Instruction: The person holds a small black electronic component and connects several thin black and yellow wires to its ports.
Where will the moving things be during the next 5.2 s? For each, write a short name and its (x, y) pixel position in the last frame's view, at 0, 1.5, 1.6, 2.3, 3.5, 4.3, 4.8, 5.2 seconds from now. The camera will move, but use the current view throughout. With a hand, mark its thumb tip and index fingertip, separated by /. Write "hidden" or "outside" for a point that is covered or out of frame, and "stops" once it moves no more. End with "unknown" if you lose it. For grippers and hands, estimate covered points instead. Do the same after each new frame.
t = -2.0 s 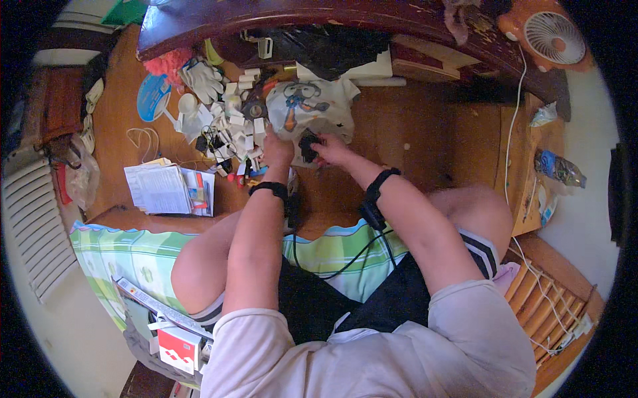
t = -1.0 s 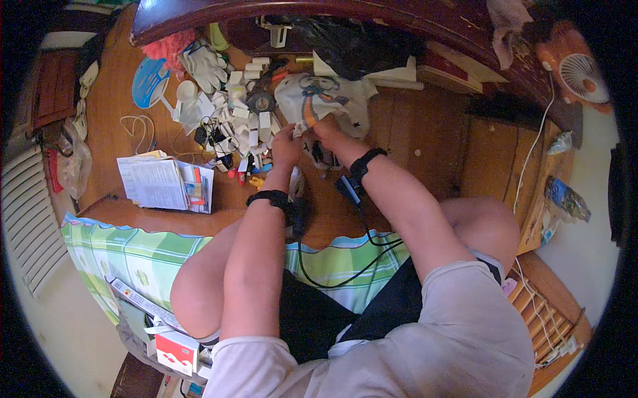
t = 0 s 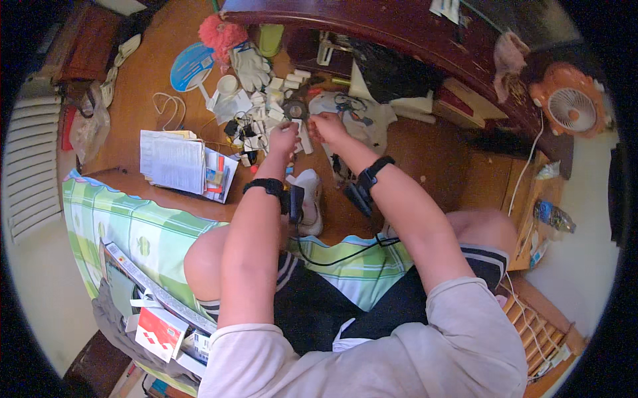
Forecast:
black power adapter with thin cord: (231, 127) hidden hidden (225, 58) (448, 126) (491, 153) (458, 142) (459, 144)
left hand: (297, 120)/(295, 120) (234, 114)/(230, 114) (231, 113)/(226, 114) (213, 54)/(219, 55) (449, 86)/(448, 103) (492, 118)/(488, 120) (473, 108)/(468, 120) (476, 108)/(467, 118)
right hand: (309, 115)/(308, 121) (240, 114)/(239, 101) (237, 114)/(235, 101) (242, 63)/(238, 73) (459, 106)/(454, 94) (520, 137)/(511, 127) (488, 115)/(484, 106) (478, 117)/(470, 98)

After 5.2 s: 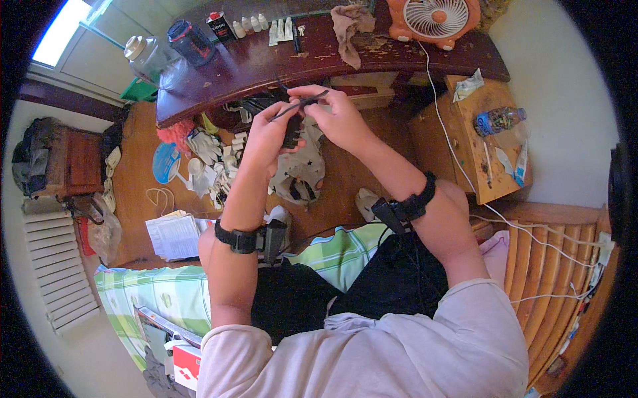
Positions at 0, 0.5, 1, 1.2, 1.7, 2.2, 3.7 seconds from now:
black power adapter with thin cord: (291, 130) (285, 128) (286, 125) (277, 120) (281, 114) (257, 105) (283, 109)
left hand: (293, 97)/(301, 107) (280, 95)/(294, 104) (290, 100)/(296, 97) (284, 102)/(292, 96) (291, 107)/(289, 100) (265, 91)/(269, 87) (275, 87)/(279, 84)
right hand: (302, 101)/(294, 93) (315, 99)/(317, 86) (327, 91)/(321, 87) (330, 91)/(322, 96) (343, 74)/(340, 95) (328, 97)/(331, 93) (316, 110)/(316, 116)

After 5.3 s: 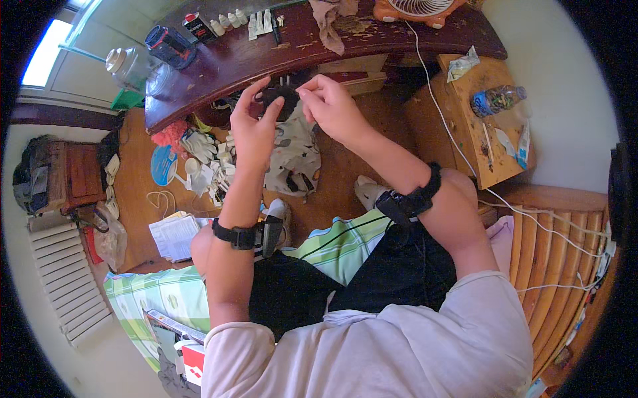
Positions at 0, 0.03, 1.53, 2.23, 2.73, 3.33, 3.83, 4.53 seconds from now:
black power adapter with thin cord: (280, 101) (280, 102) (292, 114) (278, 103) (268, 100) (238, 101) (284, 116) (281, 114)
left hand: (283, 99)/(272, 79) (281, 99)/(271, 80) (289, 104)/(284, 93) (283, 93)/(280, 87) (259, 84)/(260, 84) (224, 86)/(231, 85) (280, 97)/(287, 97) (282, 96)/(279, 100)
right hand: (299, 88)/(300, 92) (299, 88)/(299, 93) (311, 84)/(317, 98) (295, 101)/(290, 115) (292, 117)/(292, 126) (298, 121)/(299, 128) (311, 82)/(315, 95) (297, 96)/(299, 110)

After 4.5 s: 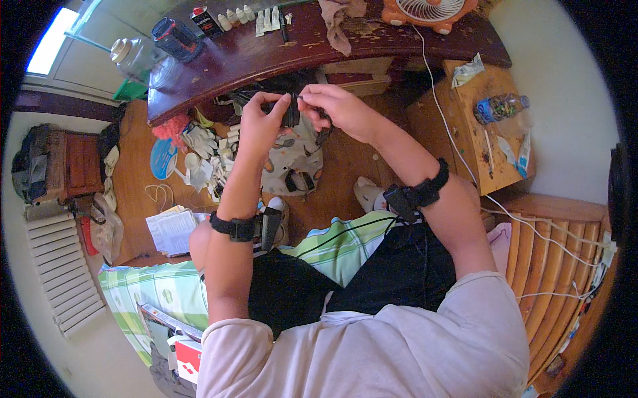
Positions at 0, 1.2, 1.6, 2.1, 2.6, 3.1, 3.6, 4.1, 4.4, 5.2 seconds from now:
black power adapter with thin cord: (287, 111) (284, 102) (272, 102) (261, 97) (251, 103) (253, 108) (289, 117) (264, 111) (251, 109) (261, 107)
left hand: (288, 94)/(285, 98) (275, 86)/(281, 83) (275, 84)/(274, 80) (262, 85)/(264, 79) (261, 90)/(258, 83) (266, 100)/(265, 85) (309, 119)/(302, 112) (281, 103)/(280, 103) (267, 100)/(266, 101) (277, 98)/(277, 102)
right hand: (304, 94)/(305, 108) (286, 120)/(294, 138) (293, 115)/(294, 131) (309, 102)/(310, 114) (315, 99)/(310, 100) (320, 89)/(320, 107) (318, 83)/(316, 102) (318, 93)/(315, 106) (321, 91)/(313, 102) (300, 128)/(303, 134)

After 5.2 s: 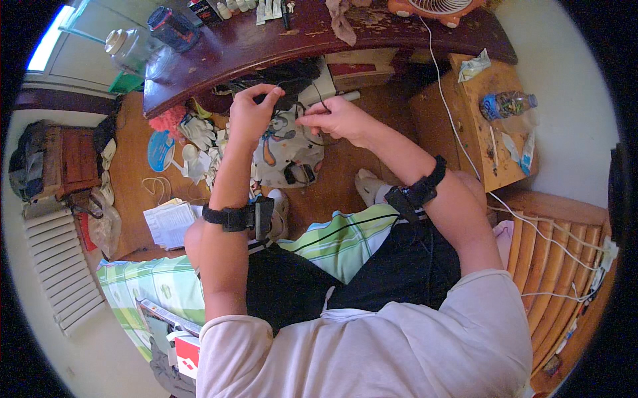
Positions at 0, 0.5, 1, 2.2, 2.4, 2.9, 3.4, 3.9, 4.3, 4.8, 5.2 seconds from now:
black power adapter with thin cord: (260, 98) (250, 98) (258, 99) (241, 89) (255, 88) (264, 81) (270, 71) (295, 78) (308, 103) (290, 91) (287, 79)
left hand: (278, 89)/(277, 93) (265, 87)/(261, 90) (271, 89)/(268, 91) (255, 67)/(262, 65) (261, 65)/(270, 63) (258, 63)/(266, 55) (260, 69)/(253, 47) (279, 74)/(285, 61) (303, 96)/(305, 83) (287, 86)/(284, 77) (275, 76)/(276, 71)
right hand: (301, 119)/(304, 126) (308, 106)/(311, 118) (326, 85)/(326, 93) (317, 108)/(325, 108) (304, 119)/(305, 103) (289, 122)/(290, 128) (302, 103)/(296, 112) (317, 78)/(312, 86) (320, 69)/(322, 78) (309, 82)/(307, 95) (292, 111)/(291, 128)

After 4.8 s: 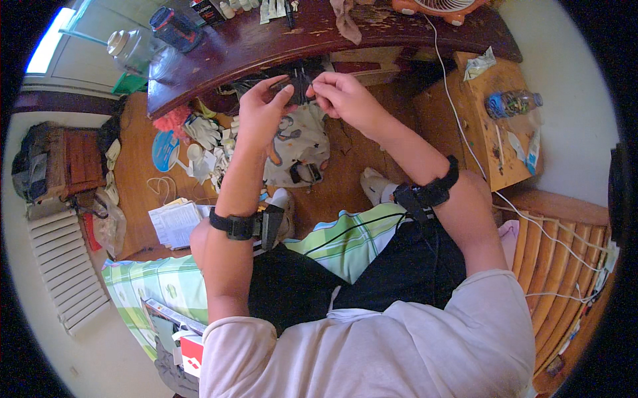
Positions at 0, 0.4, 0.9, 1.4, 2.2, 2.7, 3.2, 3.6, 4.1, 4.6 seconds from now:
black power adapter with thin cord: (296, 90) (293, 78) (314, 92) (316, 102) (299, 82) (316, 97) (318, 105) (299, 83) (297, 74) (324, 94)
left hand: (293, 85)/(290, 76) (281, 75)/(281, 70) (299, 83)/(302, 78) (311, 94)/(309, 88) (289, 78)/(291, 79) (302, 88)/(306, 84) (312, 97)/(310, 92) (291, 77)/(289, 75) (277, 69)/(282, 67) (313, 84)/(316, 76)
right hand: (316, 81)/(313, 94) (299, 110)/(298, 127) (326, 71)/(327, 84) (327, 68)/(330, 83) (310, 97)/(315, 118) (328, 78)/(324, 87) (328, 73)/(331, 87) (314, 87)/(314, 104) (310, 97)/(317, 115) (328, 69)/(333, 83)

